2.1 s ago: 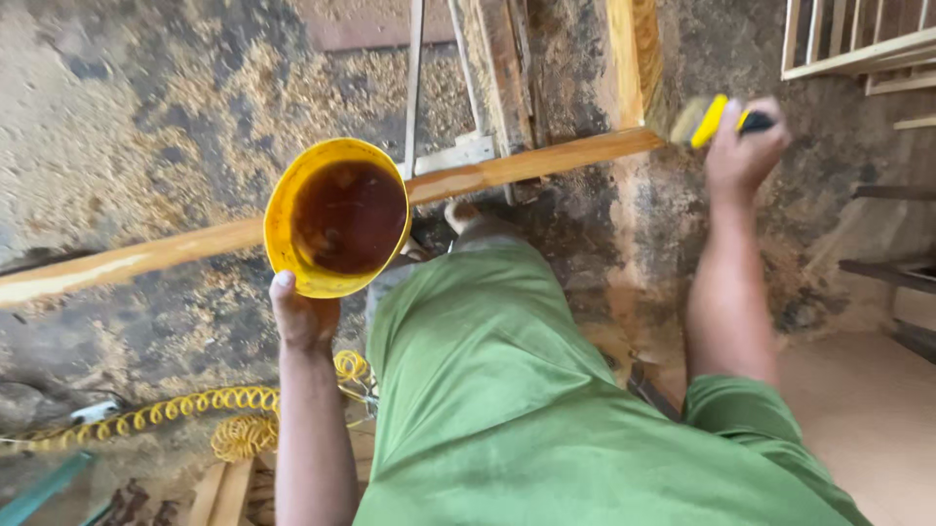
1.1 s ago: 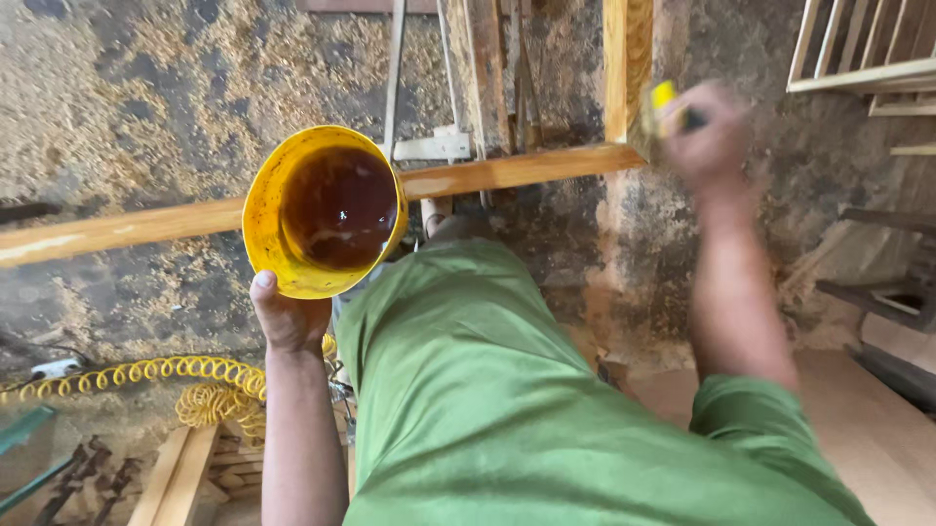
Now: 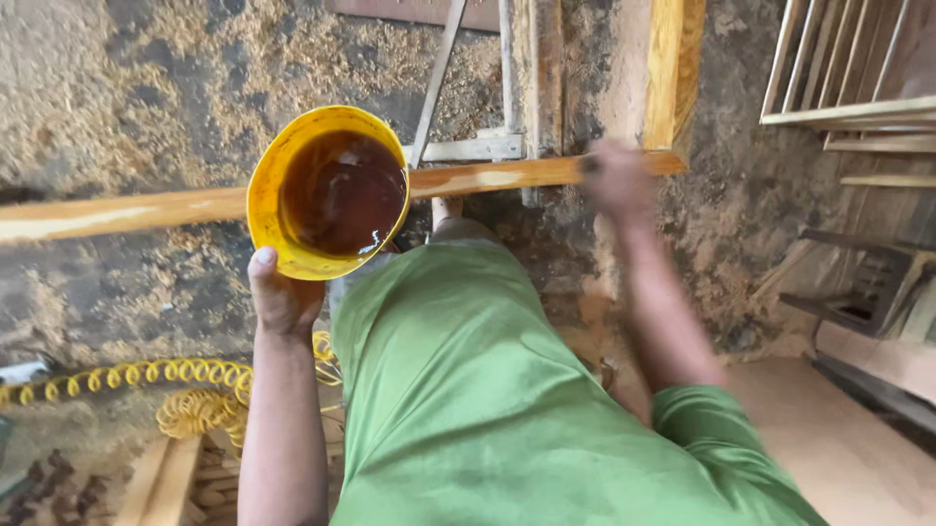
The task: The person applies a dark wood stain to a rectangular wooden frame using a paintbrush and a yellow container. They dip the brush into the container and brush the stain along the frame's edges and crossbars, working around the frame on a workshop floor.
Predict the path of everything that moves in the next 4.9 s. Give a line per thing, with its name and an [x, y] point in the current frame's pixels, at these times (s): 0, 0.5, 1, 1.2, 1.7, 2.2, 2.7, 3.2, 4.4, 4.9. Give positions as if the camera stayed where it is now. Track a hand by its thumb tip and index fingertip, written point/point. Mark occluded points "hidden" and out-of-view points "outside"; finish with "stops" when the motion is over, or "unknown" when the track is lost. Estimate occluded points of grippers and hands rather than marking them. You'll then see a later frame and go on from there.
yellow plastic container: [329, 193] [260, 202] [276, 221] [289, 229] [321, 255] [232, 258] [133, 279] [92, 292] outside outside
yellow and black paintbrush: [594, 165] [504, 179] [433, 188] [487, 179] [615, 156] [446, 184] [337, 201] [482, 202] [260, 187] [262, 213]
left hand: [269, 251]/[295, 189] [188, 260]/[224, 184] [215, 283]/[242, 204] [233, 298]/[249, 215] [271, 324]/[276, 246] [176, 335]/[197, 255] [59, 356]/[103, 277] [2, 365]/[68, 282] outside outside
right hand: [587, 149]/[585, 154] [529, 169]/[525, 173] [447, 196]/[450, 195] [507, 177]/[505, 177] [605, 160]/[601, 171] [462, 182]/[462, 185] [338, 213]/[346, 212] [492, 195]/[489, 204] [253, 189]/[262, 192] [266, 200]/[261, 209]

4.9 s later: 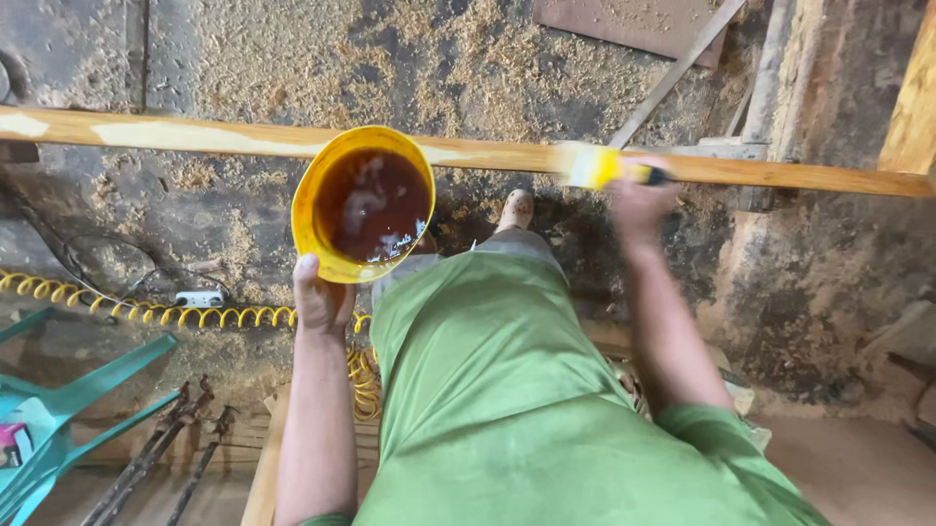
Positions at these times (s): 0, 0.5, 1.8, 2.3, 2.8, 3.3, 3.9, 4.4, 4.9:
yellow plastic container: [363, 203] [343, 204] [232, 207] [190, 198] [180, 182] [197, 193] [76, 203] [19, 184] outside
yellow and black paintbrush: [610, 169] [449, 154] [253, 183] [238, 176] [412, 140] [518, 151] [276, 142] [286, 141] [255, 145]
left hand: [315, 257]/[332, 203] [292, 257]/[313, 206] [196, 258]/[175, 212] [158, 242]/[129, 195] [115, 238]/[129, 182] [145, 248]/[169, 208] [2, 261]/[27, 199] outside outside
right hand: [619, 159]/[612, 166] [461, 163]/[465, 163] [250, 173]/[262, 170] [242, 167]/[254, 170] [432, 127]/[431, 135] [522, 139]/[520, 146] [286, 126]/[290, 137] [289, 137]/[286, 148] [264, 138]/[257, 151]

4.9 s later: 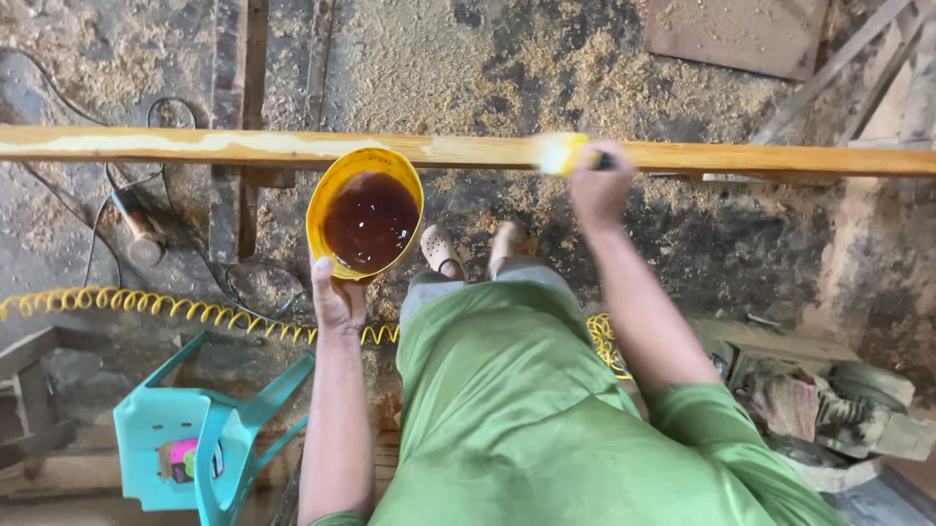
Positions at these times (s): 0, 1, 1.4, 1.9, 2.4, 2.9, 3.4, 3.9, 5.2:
yellow plastic container: [366, 213] [350, 200] [272, 204] [163, 207] [137, 209] [129, 216] [59, 225] outside outside
yellow and black paintbrush: [575, 155] [743, 143] [411, 128] [441, 144] [216, 136] [331, 125] [236, 131] [27, 150] [19, 142]
left hand: [328, 262]/[324, 219] [314, 252]/[317, 212] [227, 256]/[230, 216] [100, 256]/[113, 209] [75, 262]/[108, 222] [78, 283]/[111, 245] [0, 285]/[37, 245] outside outside
right hand: [583, 149]/[577, 160] [743, 131]/[750, 138] [406, 121]/[421, 132] [451, 130]/[450, 136] [233, 133]/[244, 142] [330, 117]/[329, 135] [250, 126]/[245, 135] [28, 141]/[41, 150] [15, 130]/[19, 143]

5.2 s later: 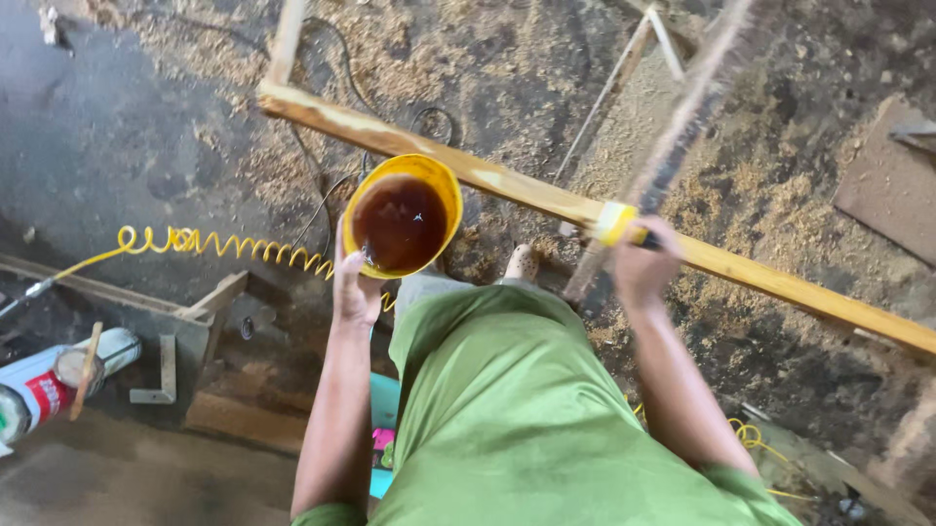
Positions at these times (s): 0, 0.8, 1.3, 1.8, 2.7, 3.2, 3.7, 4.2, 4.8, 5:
yellow plastic container: [402, 216] [341, 192] [310, 210] [302, 212] [301, 215] [305, 220] [307, 217] [307, 187] [434, 118] [465, 107]
yellow and black paintbrush: [626, 228] [593, 199] [311, 67] [365, 79] [336, 106] [263, 94] [479, 146] [475, 151] [676, 177] [588, 143]
left hand: [362, 257]/[355, 209] [289, 229]/[291, 193] [267, 254]/[266, 221] [264, 261]/[264, 228] [265, 264]/[259, 230] [273, 273]/[267, 241] [270, 268]/[268, 233] [261, 235]/[269, 187] [374, 136]/[396, 103] [416, 117]/[424, 88]
right hand: [630, 219]/[624, 228] [597, 183]/[596, 192] [311, 41]/[318, 54] [353, 54]/[358, 69] [320, 91]/[330, 96] [268, 85]/[273, 81] [475, 134]/[480, 139] [488, 135]/[491, 142] [669, 171]/[667, 171] [601, 125]/[603, 135]

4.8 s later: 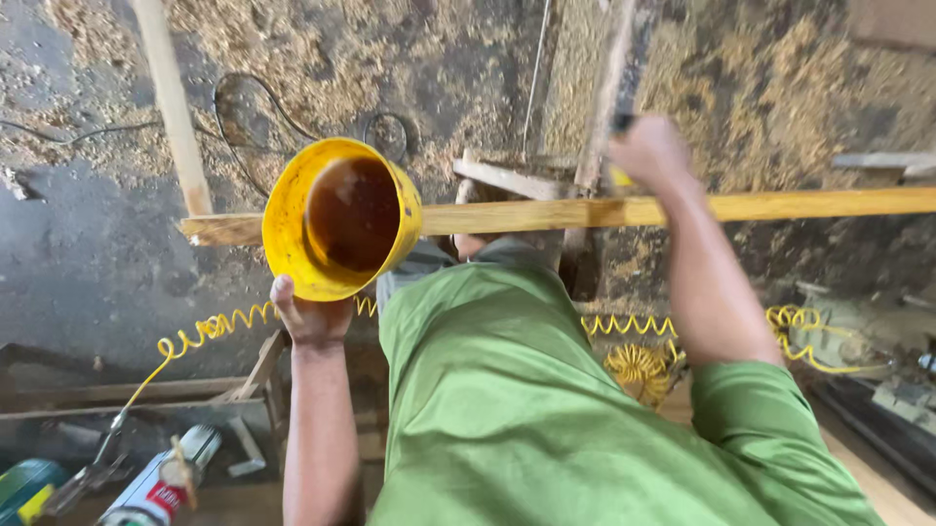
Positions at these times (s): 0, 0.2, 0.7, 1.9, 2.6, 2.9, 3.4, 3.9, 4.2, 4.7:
yellow plastic container: [341, 219] [363, 202] [336, 196] [170, 301] [121, 333] [146, 316] [183, 313] [114, 338] [47, 296] outside
yellow and black paintbrush: [620, 152] [516, 151] [731, 153] [321, 177] [219, 213] [428, 177] [492, 196] [404, 155] [169, 232] [173, 199]
left hand: [285, 277]/[302, 215] [311, 254]/[320, 195] [284, 241]/[299, 198] [121, 374]/[135, 319] [69, 409]/[90, 344] [102, 397]/[120, 332] [139, 402]/[155, 331] [80, 426]/[98, 359] [15, 379]/[41, 326] outside
right hand: [611, 148]/[609, 148] [522, 128]/[529, 136] [726, 128]/[743, 133] [321, 151]/[327, 155] [231, 200]/[232, 198] [434, 162]/[437, 173] [505, 182]/[507, 185] [409, 137]/[411, 147] [180, 227]/[177, 226] [162, 173]/[170, 176]

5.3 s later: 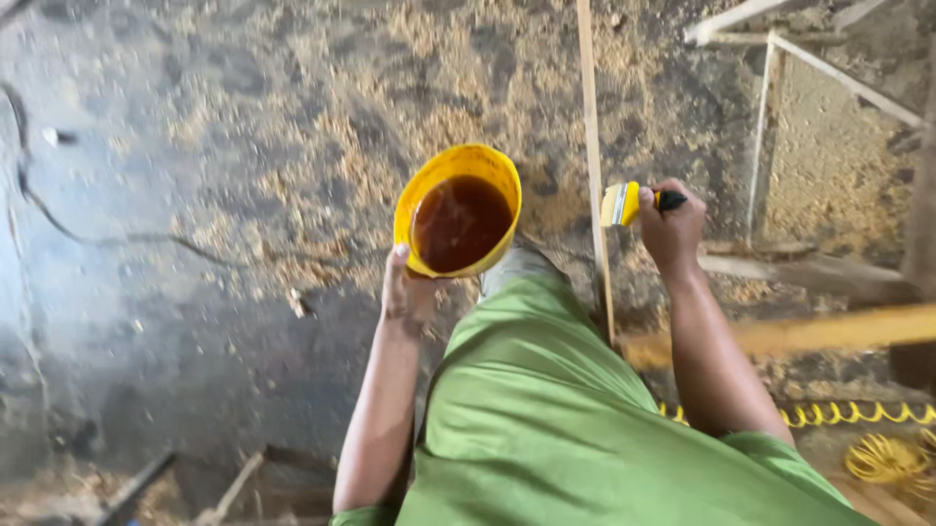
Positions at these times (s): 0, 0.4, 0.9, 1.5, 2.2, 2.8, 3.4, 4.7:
yellow plastic container: [458, 212] outside outside outside outside outside outside outside
yellow and black paintbrush: [636, 202] outside outside outside outside outside outside outside
left hand: [403, 250]/[422, 223] [370, 12]/[402, 2] outside outside outside outside outside outside
right hand: [646, 188]/[651, 192] outside outside outside outside outside outside outside

